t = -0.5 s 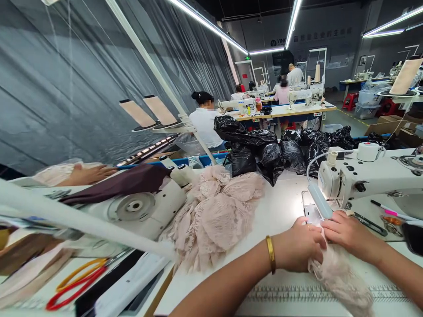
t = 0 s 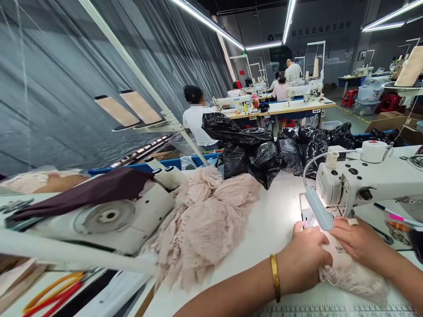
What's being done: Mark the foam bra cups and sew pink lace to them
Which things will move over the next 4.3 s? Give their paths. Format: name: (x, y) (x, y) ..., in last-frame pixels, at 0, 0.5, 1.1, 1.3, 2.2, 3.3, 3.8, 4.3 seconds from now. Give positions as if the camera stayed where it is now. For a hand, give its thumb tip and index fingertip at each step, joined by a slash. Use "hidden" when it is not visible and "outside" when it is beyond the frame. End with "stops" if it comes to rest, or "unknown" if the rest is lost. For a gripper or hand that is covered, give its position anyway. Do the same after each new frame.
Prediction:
pink lace-covered foam bra cup: (344, 266) (346, 260) (340, 253) (334, 246) (327, 239) stops
left hand: (324, 276)/(329, 274) (332, 276)/(336, 271) (322, 259)/(324, 261) (318, 251)/(317, 253) (306, 237)/(312, 238) (311, 233)/(316, 235) (310, 235)/(312, 236) (308, 238)/(313, 237)

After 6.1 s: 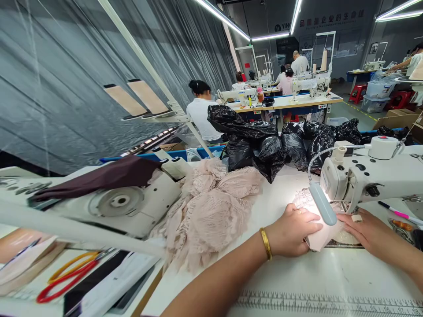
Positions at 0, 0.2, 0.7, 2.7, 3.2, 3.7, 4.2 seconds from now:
left hand: (311, 245)/(318, 235) (309, 237)/(317, 236) (311, 236)/(319, 236) (308, 230)/(317, 228) (308, 227)/(315, 229) (309, 231)/(318, 228) (305, 228)/(314, 230)

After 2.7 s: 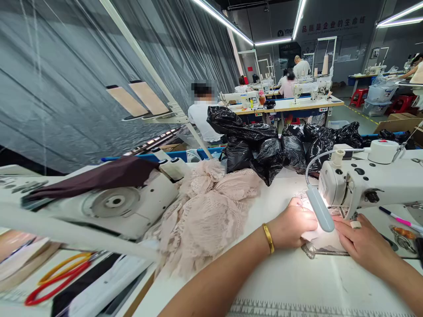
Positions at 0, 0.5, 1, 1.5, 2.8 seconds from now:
pink lace-covered foam bra cup: (321, 231) (320, 230) (320, 228) (320, 226) (306, 211)
left hand: (306, 235)/(315, 234) (307, 233)/(313, 235) (307, 236)/(317, 234) (304, 233)/(313, 235) (321, 247)/(314, 246)
right hand: (339, 230)/(327, 229) (346, 228)/(336, 227) (346, 226)/(340, 225) (348, 227)/(341, 225) (339, 241)/(330, 244)

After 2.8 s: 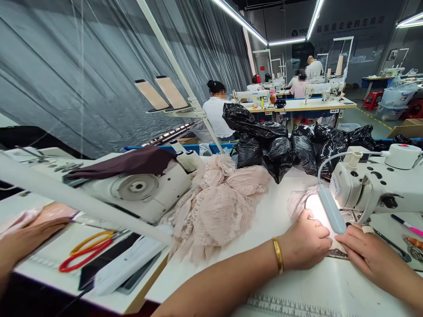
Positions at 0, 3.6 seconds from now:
left hand: (327, 249)/(320, 247) (224, 198)/(215, 183)

